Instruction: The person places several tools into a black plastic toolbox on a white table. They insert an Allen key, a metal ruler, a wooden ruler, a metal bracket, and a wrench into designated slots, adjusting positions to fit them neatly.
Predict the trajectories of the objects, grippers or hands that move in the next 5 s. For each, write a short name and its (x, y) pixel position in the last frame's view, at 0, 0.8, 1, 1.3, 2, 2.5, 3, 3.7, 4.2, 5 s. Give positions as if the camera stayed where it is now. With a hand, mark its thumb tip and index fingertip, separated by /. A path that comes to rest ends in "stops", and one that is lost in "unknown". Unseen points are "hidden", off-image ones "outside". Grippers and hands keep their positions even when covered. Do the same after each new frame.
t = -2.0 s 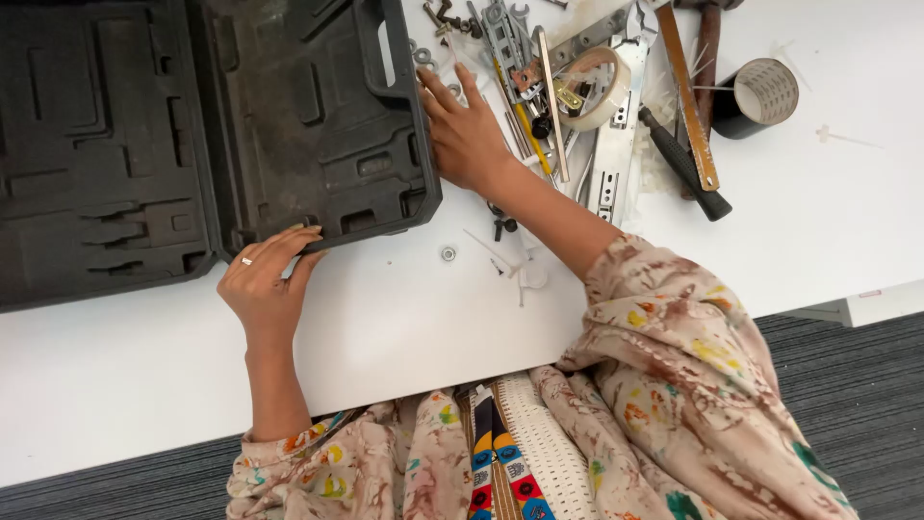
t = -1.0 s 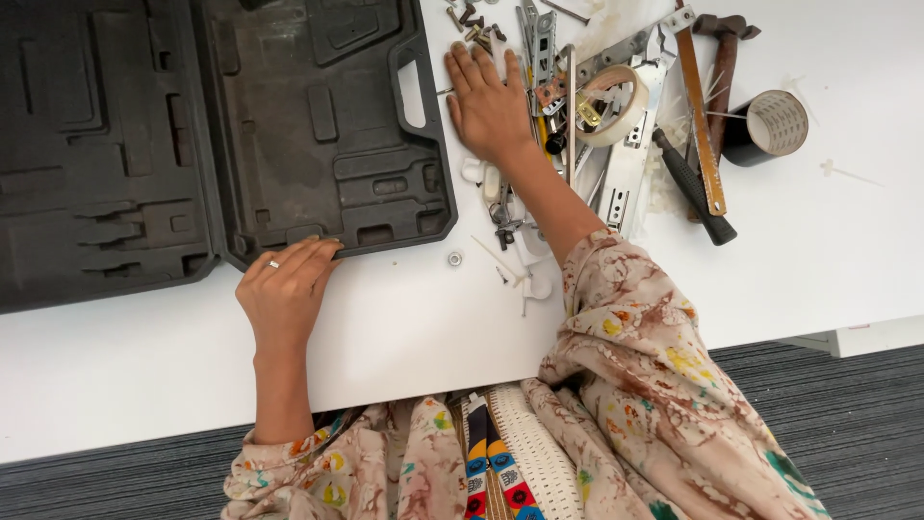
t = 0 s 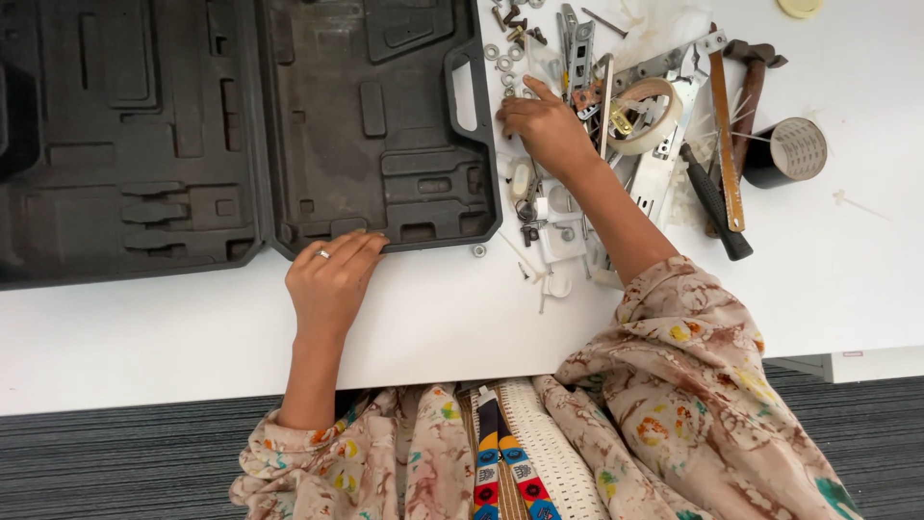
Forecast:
large silver Allen key: (606, 108) (606, 108) (606, 108) (606, 108) (606, 108) (618, 121) (617, 118) (627, 95) (423, 153) (385, 150)
left hand: (378, 248)/(378, 241) (421, 258)/(413, 239) (421, 257)/(414, 243) (421, 254)/(414, 241) (464, 264)/(451, 229) (477, 242)/(454, 208) (485, 244)/(462, 211) (501, 249)/(464, 210) (441, 175)/(443, 172) (417, 170)/(408, 169)
right hand: (519, 126)/(510, 136) (508, 184)/(499, 170) (507, 188)/(500, 174) (515, 189)/(508, 178) (553, 235)/(553, 221) (601, 169)/(623, 135) (602, 160)/(625, 117) (593, 156)/(641, 104) (440, 224)/(447, 169) (429, 235)/(433, 209)

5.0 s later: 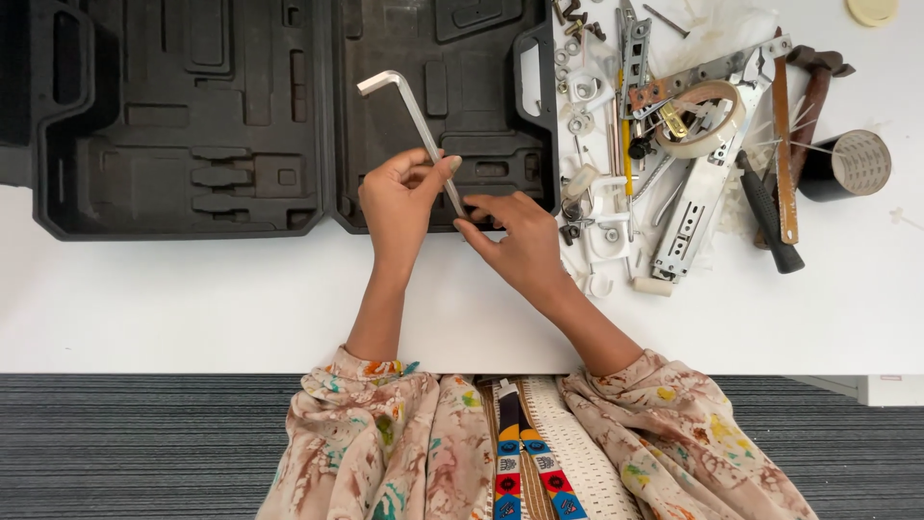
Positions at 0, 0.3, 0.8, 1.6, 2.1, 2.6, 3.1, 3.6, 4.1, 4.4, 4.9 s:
large silver Allen key: (426, 137) (355, 115) (345, 56) (351, 38) (348, 24) (339, 12) (347, 14) (353, 25) (357, 22) (353, 20) (349, 28)
left hand: (454, 160)/(445, 158) (376, 128)/(362, 131) (339, 50)/(330, 64) (342, 67)/(338, 69) (344, 57)/(337, 71) (335, 49)/(333, 54) (340, 59)/(337, 57) (345, 65)/(330, 66) (345, 60)/(341, 62) (338, 53)/(337, 54) (332, 54)/(337, 62)
right hand: (461, 225)/(467, 198) (470, 220)/(472, 201) (477, 213)/(477, 205) (474, 218)/(472, 211) (472, 217)/(472, 209) (473, 217)/(473, 212) (472, 217)/(472, 210) (472, 217)/(470, 210) (471, 216)/(471, 210) (473, 217)/(471, 208) (382, 37)/outside

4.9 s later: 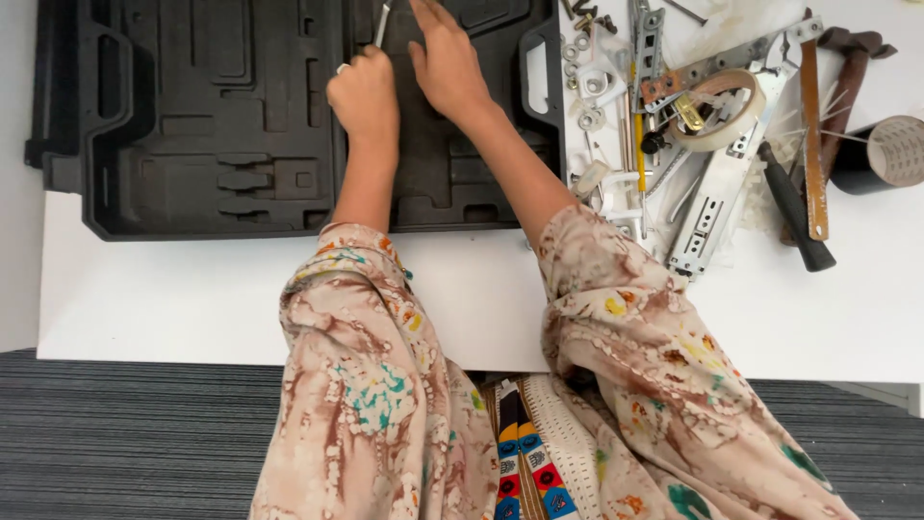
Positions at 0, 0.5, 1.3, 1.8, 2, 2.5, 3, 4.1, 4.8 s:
large silver Allen key: (380, 35) (381, 51) (382, 62) (395, 82) stops
perforated metal strip with rusty end: (731, 59) (731, 59) (731, 59) (731, 59) (731, 59) (760, 63) (794, 63) hidden (679, 103)
left hand: (363, 60)/(368, 68) (379, 77)/(376, 70) (412, 120)/(379, 82) (463, 221)/(413, 187) (458, 212)/(419, 193) (452, 218)/(437, 209) (451, 222)/(444, 217) (451, 220)/(445, 220) (568, 239)/(542, 166)
right hand: (412, 43)/outside (401, 5)/outside (475, 4)/outside (883, 138)/(919, 97) (721, 125)/(733, 81) (688, 104)/(687, 97) (711, 117)/(712, 85) unknown

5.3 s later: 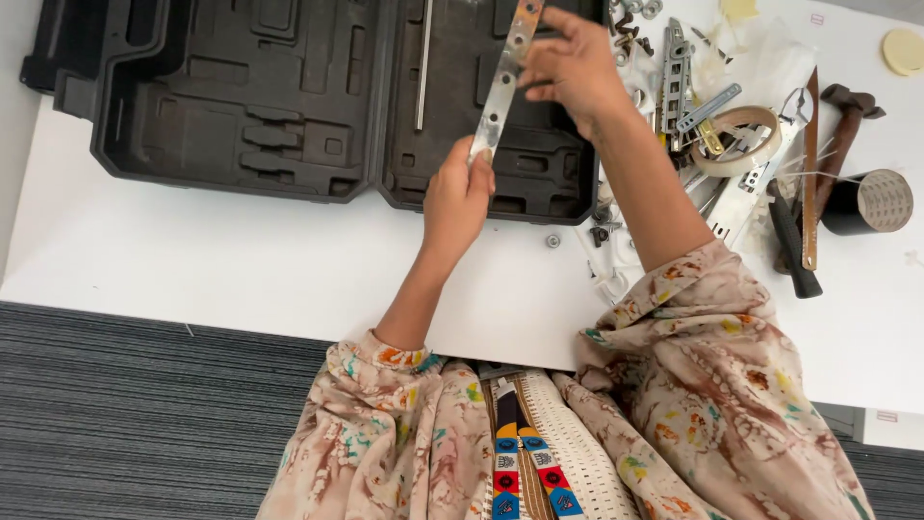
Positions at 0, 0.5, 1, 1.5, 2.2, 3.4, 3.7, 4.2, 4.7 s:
perforated metal strip with rusty end: (507, 75) (460, 91) (472, 83) (465, 74) stops
orange hacksaw blade: (810, 173) (810, 173) (810, 173) (810, 173) (810, 173) (814, 164) (804, 155) (812, 160) (796, 88)
left hand: (484, 155)/(489, 147) (462, 190)/(445, 153) (461, 185)/(455, 160) (464, 170)/(457, 160) (470, 170)/(458, 161) (465, 165)/(459, 165) (459, 163)/(453, 163) (464, 160)/(459, 154) (471, 162)/(449, 132)
right hand: (529, 54)/(533, 17) (458, 79)/(457, 50) (481, 61)/(481, 30) (469, 56)/(480, 26) (472, 67)/(471, 53) (866, 116)/(881, 97) (830, 124)/(851, 112) (836, 115)/(856, 121) (824, 30)/(828, 36)

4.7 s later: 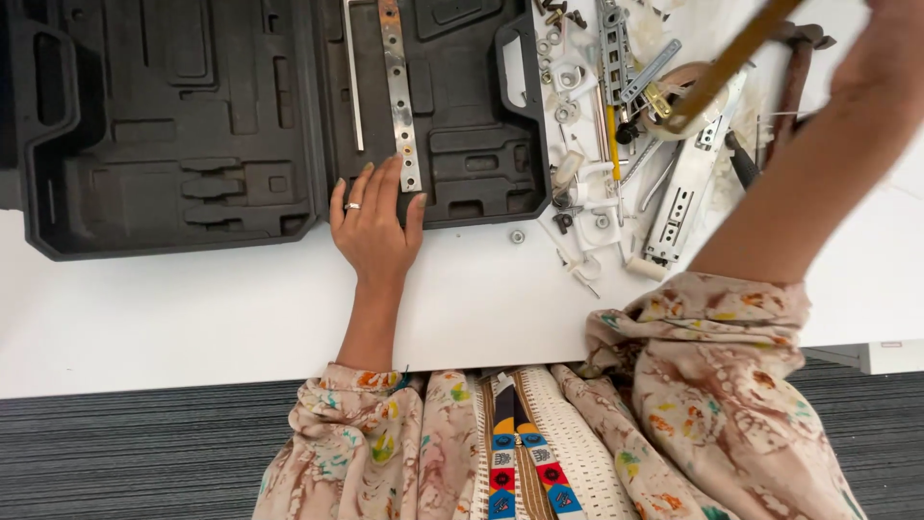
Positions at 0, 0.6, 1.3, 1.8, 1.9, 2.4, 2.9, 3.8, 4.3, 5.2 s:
perforated metal strip with rusty end: (400, 94) (400, 94) (400, 94) (400, 94) (400, 94) (413, 97) (410, 95) (440, 95) (590, 68) (576, 95)
orange hacksaw blade: (744, 51) (415, 95) (413, 94) (387, 87) (382, 78) (373, 74) (368, 72) (395, 82) (398, 84) (402, 90)
left hand: (422, 188)/(396, 161) (402, 183)/(361, 147) (373, 191)/(349, 169) (404, 163)/(383, 144) (402, 155)/(394, 146) (379, 136)/(393, 142) (376, 139)/(390, 144) (394, 145)/(409, 153) (398, 155)/(406, 160) (407, 159)/(413, 163)
right hand: outside/(759, 1) (413, 48)/(415, 47) (413, 48)/(417, 45) (397, 22)/(410, 33) (394, 17)/(407, 32) (417, 33)/(428, 46) (401, 56)/(418, 35) (443, 42)/(452, 41) (596, 15)/(613, 7) (580, 59)/(608, 47)

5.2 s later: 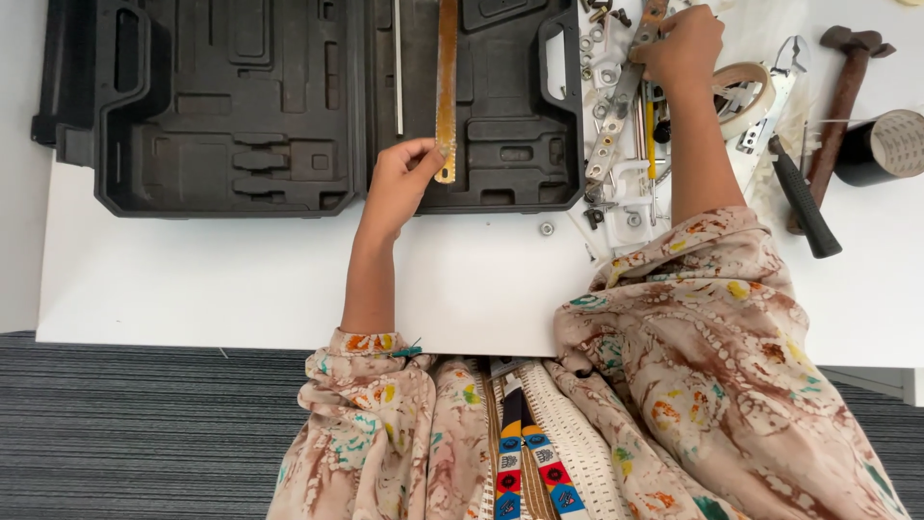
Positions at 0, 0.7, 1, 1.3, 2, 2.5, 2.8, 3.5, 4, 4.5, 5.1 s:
orange hacksaw blade: (448, 78) (453, 80) (452, 85) (450, 84) (453, 90) (459, 86) (459, 83) (390, 79) stops
left hand: (446, 149)/(452, 153) (457, 157)/(458, 159) (462, 165)/(451, 159) (468, 194)/(441, 179) (444, 196)/(431, 169) (469, 200)/(431, 151) (449, 187)/(427, 148) (339, 164)/(326, 132) (395, 168)/(359, 139) (403, 173)/(338, 114) (405, 169)/(339, 106)
right hand: (634, 50)/(666, 38) (452, 91)/(459, 74) (452, 97)/(458, 69) (456, 103)/(465, 68) (460, 98)/(471, 66) (463, 87)/(465, 60) (463, 83)/(471, 52) (396, 74)/(404, 38) (389, 74)/(398, 40) (397, 82)/(395, 50) (413, 121)/(401, 59)

